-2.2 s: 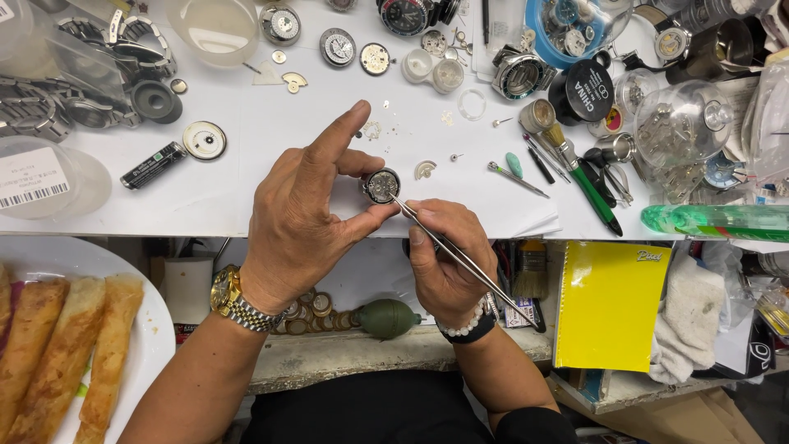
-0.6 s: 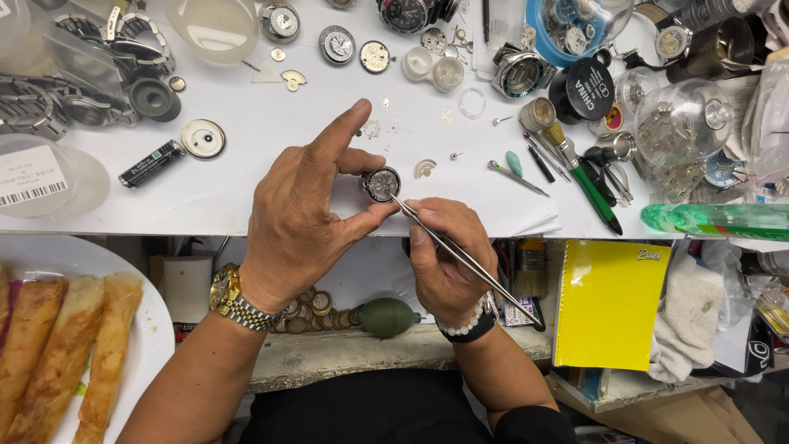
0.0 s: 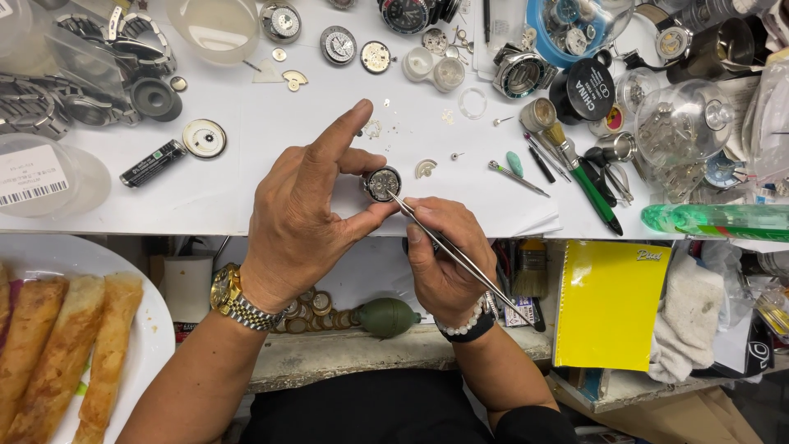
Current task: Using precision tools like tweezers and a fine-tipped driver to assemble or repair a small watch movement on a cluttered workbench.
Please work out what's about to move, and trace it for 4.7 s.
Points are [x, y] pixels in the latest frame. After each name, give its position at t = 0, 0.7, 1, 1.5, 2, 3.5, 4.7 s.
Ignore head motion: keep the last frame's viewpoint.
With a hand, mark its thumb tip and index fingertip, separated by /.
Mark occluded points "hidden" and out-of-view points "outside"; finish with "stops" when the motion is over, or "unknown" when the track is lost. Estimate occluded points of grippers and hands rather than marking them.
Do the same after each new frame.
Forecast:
steel tweezers: [459, 258] [463, 260] [468, 260] [502, 261] [462, 250] [359, 288] [357, 272]
watch winding stem with crown: [456, 155] [456, 155] [456, 155] [456, 155] [456, 155] [456, 155] [478, 74]
left hand: [396, 199]/[359, 116] [400, 199]/[361, 118] [402, 200]/[360, 117] [400, 198]/[352, 101] [396, 194]/[360, 106] [408, 240]/[415, 221] [393, 225]/[399, 217]
right hand: [415, 227]/[420, 215] [419, 229]/[422, 216] [421, 229]/[426, 216] [469, 234]/[476, 211] [442, 217]/[442, 206] [539, 180]/[548, 170] [482, 89]/[487, 87]

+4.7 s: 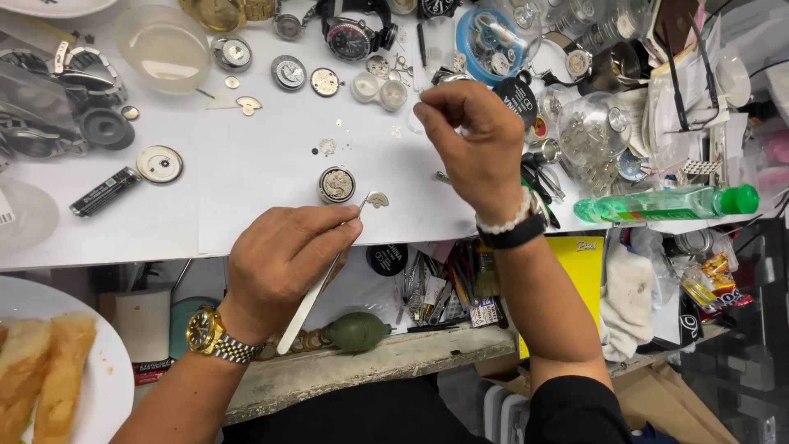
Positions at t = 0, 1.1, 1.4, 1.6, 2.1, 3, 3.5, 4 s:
thin black fine-tipped oiler: [483, 168] [483, 168] [483, 168] [483, 168] [480, 169] [400, 76] [383, 73] [415, 206]
watch winding stem with crown: [417, 94] [399, 155] stops
left hand: [351, 232]/[356, 223] [358, 226]/[363, 230] [367, 227]/[369, 229] [363, 238]/[367, 230] [370, 228]/[368, 228] [354, 234]/[353, 230] stops
right hand: [421, 106]/[424, 104] [414, 171]/[407, 160] [492, 180]/[495, 171] [520, 183]/[517, 174] [490, 175]/[496, 175] [402, 79]/[402, 65] [383, 75]/[383, 66] [420, 216]/[422, 200]

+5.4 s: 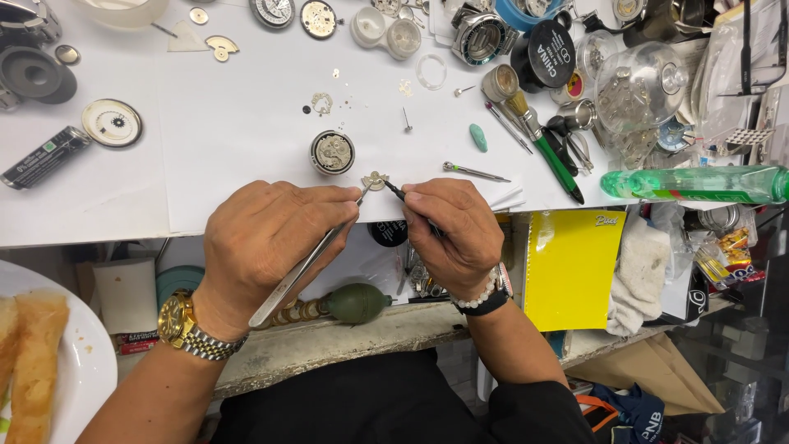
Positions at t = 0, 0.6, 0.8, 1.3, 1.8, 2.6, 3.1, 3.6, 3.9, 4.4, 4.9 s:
thin black fine-tipped oiler: [407, 201] [409, 192] [439, 152] [392, 24] [406, 77] [407, 184] [404, 182] [402, 184] [402, 185] [399, 189] [398, 182]
right hand: [407, 205]/[410, 197] [418, 204]/[421, 193] [449, 164]/[455, 148] [397, 28]/[394, 21] [420, 79]/[420, 65] [417, 188]/[417, 180] [414, 186]/[416, 180] [413, 187]/[412, 180] [411, 190]/[413, 184] [411, 192]/[411, 192] [385, 189]/[386, 172]

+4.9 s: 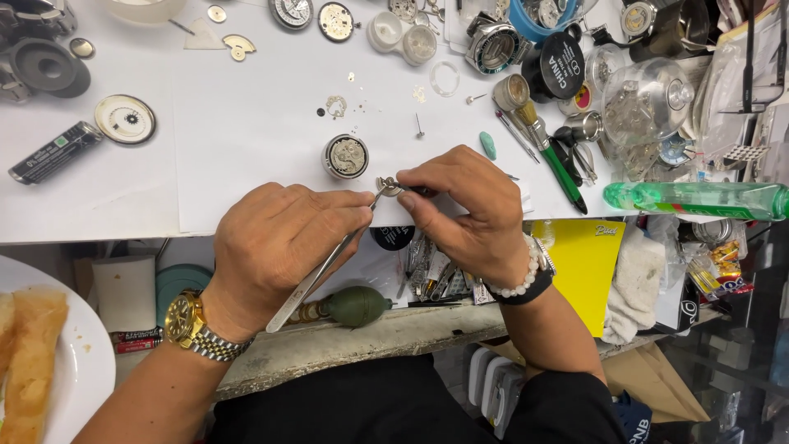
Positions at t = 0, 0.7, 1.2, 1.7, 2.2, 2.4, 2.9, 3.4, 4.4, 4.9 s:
thin black fine-tipped oiler: [417, 189] [427, 180] [422, 22] [441, 62] [432, 193] [430, 193] [427, 196] [427, 199] [497, 137] [500, 130]
teal lump of cleaning putty: [487, 144] [487, 144] [487, 144] [487, 144] [487, 144] [487, 144] [487, 144] [487, 144] [487, 144] [395, 193]
right hand: [400, 195]/[402, 178] [423, 187]/[425, 168] [419, 27]/[416, 11] [447, 66]/[448, 51] [434, 199]/[436, 184] [433, 200]/[434, 188] [429, 202]/[430, 190] [428, 204]/[430, 192] [492, 142]/[499, 136] [410, 196]/[402, 183]

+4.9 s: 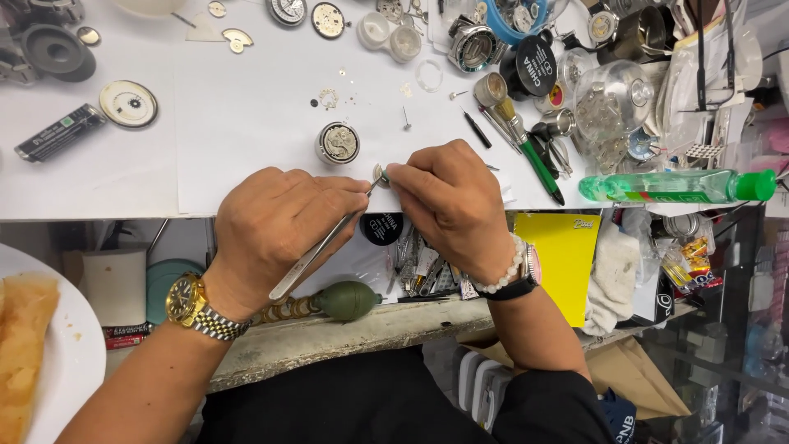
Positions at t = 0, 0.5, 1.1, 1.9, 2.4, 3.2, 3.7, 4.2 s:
steel tweezers: [322, 243] [321, 242] [302, 274] [452, 259] [459, 248] [440, 245] [418, 240] [411, 239]
watch movement in round black holder: [339, 143] [339, 143] [339, 143] [342, 147] [342, 147] [347, 152] [350, 162] [350, 160]
small half-moon metal watch plate: [380, 175] [387, 180] [398, 186] [398, 186] [404, 172] [402, 166] [366, 153] [357, 158]
teal lump of cleaning putty: [386, 176] [444, 156] [459, 159] stops
left hand: [363, 204]/[357, 200] [364, 200]/[363, 200] [369, 235]/[368, 225] [352, 167]/[344, 107] [354, 168]/[341, 109] [362, 171]/[344, 115] [364, 187]/[347, 118] [359, 186]/[350, 117]
right hand: [399, 180]/[392, 167] [448, 163]/[450, 153] [466, 210]/[481, 175] [434, 237]/[431, 228] [431, 229]/[439, 220] [422, 222]/[429, 211] [402, 225]/[403, 219] [399, 223]/[395, 219]

